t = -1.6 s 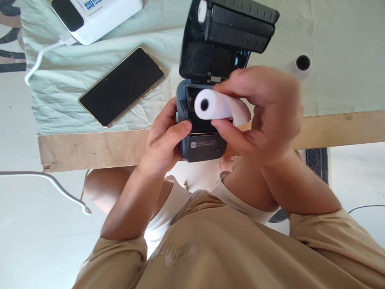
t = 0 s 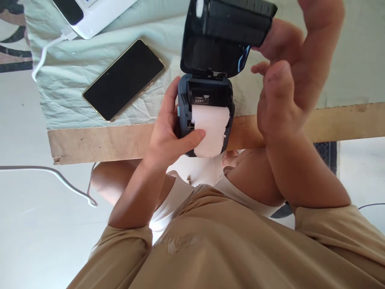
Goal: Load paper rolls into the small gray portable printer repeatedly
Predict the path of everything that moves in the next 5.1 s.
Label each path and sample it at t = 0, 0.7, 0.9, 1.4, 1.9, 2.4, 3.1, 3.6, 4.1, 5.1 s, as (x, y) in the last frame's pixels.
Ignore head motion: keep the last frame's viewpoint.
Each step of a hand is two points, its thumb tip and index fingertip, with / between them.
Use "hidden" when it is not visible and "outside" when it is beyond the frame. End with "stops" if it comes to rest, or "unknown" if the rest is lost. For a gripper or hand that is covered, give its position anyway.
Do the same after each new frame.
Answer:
white paper roll with narrow core: (211, 120) (210, 140) (209, 144) (208, 142) (205, 142) (211, 108) (292, 67) (272, 76) (267, 77) (267, 77)
white paper roll with wide black core: (302, 61) (302, 61) (302, 61) (302, 61) (302, 61) (302, 61) (302, 61) (302, 61) (302, 61) (263, 90)
left hand: (204, 130)/(180, 78) (198, 139)/(181, 77) (182, 120)/(193, 93) (179, 101)/(196, 94) (159, 87)/(182, 109) (186, 110)/(198, 94) (188, 106)/(181, 81) (193, 108)/(184, 79) (193, 111)/(186, 80) (191, 109)/(187, 81)
right hand: (236, 87)/(232, 58) (221, 125)/(214, 80) (218, 128)/(211, 75) (208, 126)/(208, 75) (213, 133)/(211, 81) (232, 80)/(227, 90) (279, 79)/(296, 72) (241, 93)/(256, 74) (315, 54)/outside (234, 115)/(242, 65)

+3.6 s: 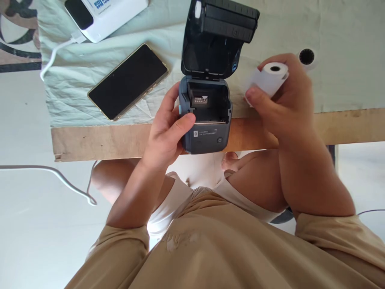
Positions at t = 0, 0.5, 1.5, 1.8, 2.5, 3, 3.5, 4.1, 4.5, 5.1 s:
gray portable printer: (207, 104) (208, 104) (208, 104) (207, 103) (206, 104) (208, 104) (208, 111) stops
white paper roll with wide black core: (306, 59) (306, 59) (263, 91) (216, 100) (207, 117) (210, 118) (212, 143) (211, 140) (211, 141) (204, 143)
left hand: (194, 109)/(186, 82) (194, 111)/(187, 83) (192, 109)/(189, 83) (194, 108)/(190, 85) (200, 127)/(188, 83) (204, 127)/(187, 87) (196, 122)/(182, 84) (194, 114)/(184, 85) (174, 93)/(192, 84) (171, 94)/(184, 83)
right hand: (240, 96)/(255, 78) (310, 61)/(345, 10) (232, 116)/(240, 68) (222, 108)/(210, 94) (202, 148)/(202, 151) (248, 94)/(240, 61) (217, 127)/(210, 83) (207, 126)/(204, 78) (212, 120)/(210, 72) (207, 136)/(208, 81)

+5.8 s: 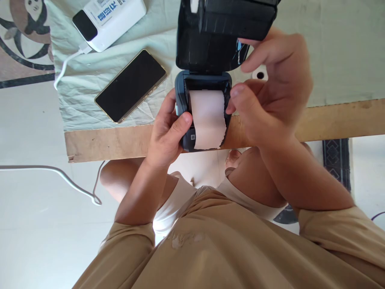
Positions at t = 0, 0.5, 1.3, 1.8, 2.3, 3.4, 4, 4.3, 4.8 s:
gray portable printer: (205, 100) (214, 109) (208, 109) (206, 106) (203, 104) (202, 100) (204, 102) stops
white paper roll with narrow core: (259, 77) (259, 77) (259, 77) (259, 77) (249, 78) (205, 100) (208, 110) (207, 115) (208, 118)
white paper roll with wide black core: (208, 107) (214, 121) (335, 59) (297, 71) stops
left hand: (182, 111)/(194, 95) (189, 119)/(203, 100) (181, 116)/(201, 109) (170, 108)/(199, 103) (171, 108)/(196, 102) (186, 112)/(196, 97) (184, 116)/(197, 98) (186, 121)/(196, 98) (203, 132)/(196, 99)
right hand: (233, 89)/(229, 86) (221, 122)/(205, 107) (295, 76)/(309, 58) (297, 76)/(318, 27) (238, 100)/(240, 59) (214, 102)/(209, 106) (224, 107)/(215, 113) (218, 118)/(211, 127) (231, 132)/(224, 119)

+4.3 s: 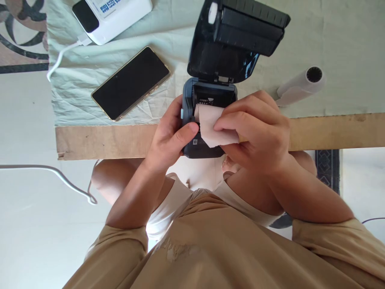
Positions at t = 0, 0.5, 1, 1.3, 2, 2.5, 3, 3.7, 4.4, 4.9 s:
gray portable printer: (211, 106) (210, 107) (210, 107) (210, 110) (210, 115) (209, 115) (209, 115) (210, 115) (209, 108) (217, 113)
white paper roll with narrow core: (214, 120) (213, 122) (212, 123) (211, 136) (209, 149) (208, 147) (208, 147) (206, 146) (211, 115) (219, 123)
left hand: (190, 124)/(201, 101) (206, 135)/(199, 101) (203, 141)/(190, 88) (203, 141)/(193, 96) (193, 135)/(195, 100) (194, 125)/(197, 101) (169, 104)/(200, 105) (174, 99)/(184, 114) (190, 106)/(200, 100) (204, 126)/(203, 104)
right hand: (223, 123)/(215, 131) (237, 138)/(230, 125) (254, 104)/(263, 62) (231, 123)/(233, 114) (220, 141)/(215, 84) (213, 134)/(215, 83) (227, 133)/(231, 73) (217, 139)/(214, 83) (275, 66)/(276, 80) (221, 126)/(213, 114)

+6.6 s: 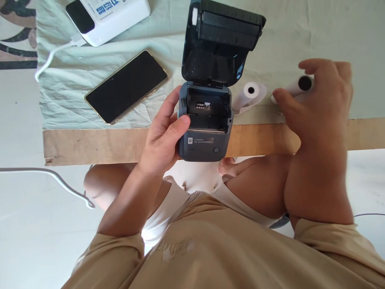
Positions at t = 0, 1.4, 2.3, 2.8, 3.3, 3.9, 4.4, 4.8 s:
gray portable printer: (207, 111) (210, 112) (209, 112) (212, 114) (210, 118) (210, 122) (209, 120) (206, 121)
white paper roll with wide black core: (296, 88) (239, 105) (210, 123) (212, 125) (210, 142) (206, 153) (208, 150) (202, 148)
left hand: (182, 108)/(189, 87) (189, 121)/(185, 88) (190, 134)/(186, 88) (204, 145)/(184, 88) (204, 152)/(182, 88) (197, 136)/(195, 104) (177, 110)/(200, 94) (167, 101)/(192, 107)
right hand: (266, 95)/(294, 66) (244, 124)/(248, 64) (217, 135)/(214, 145) (248, 116)/(278, 53) (224, 136)/(220, 118) (217, 145)/(218, 92) (218, 132)/(216, 96) (213, 139)/(210, 107)

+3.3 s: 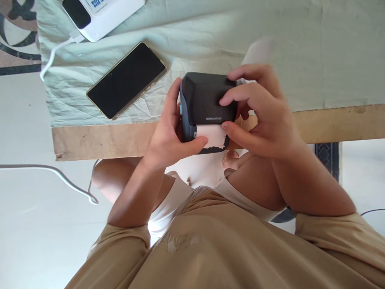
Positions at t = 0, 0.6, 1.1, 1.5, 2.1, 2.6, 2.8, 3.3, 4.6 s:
gray portable printer: (209, 109) (208, 113) (207, 110) (204, 111) (208, 105) (214, 107) (215, 107) (197, 96) (201, 99)
white paper roll with narrow core: (256, 56) (256, 56) (256, 56) (256, 56) (256, 56) (256, 56) (256, 56) (256, 56) (259, 79)
white paper roll with wide black core: (211, 135) (207, 145) (207, 141) (202, 140) (207, 134) (217, 120) (222, 125) (311, 62) (302, 59)
left hand: (204, 144)/(180, 79) (195, 128)/(194, 95) (172, 100)/(197, 83) (163, 92)/(189, 97) (165, 83)/(198, 94) (192, 113)/(208, 94) (197, 122)/(205, 96) (149, 84)/(190, 97) (153, 86)/(194, 96)
right hand: (224, 127)/(218, 107) (216, 136)/(216, 81) (217, 123)/(213, 84) (212, 131)/(207, 96) (217, 122)/(231, 99) (218, 121)/(212, 110) (220, 136)/(215, 113) (261, 76)/(266, 66) (248, 86)/(247, 76)

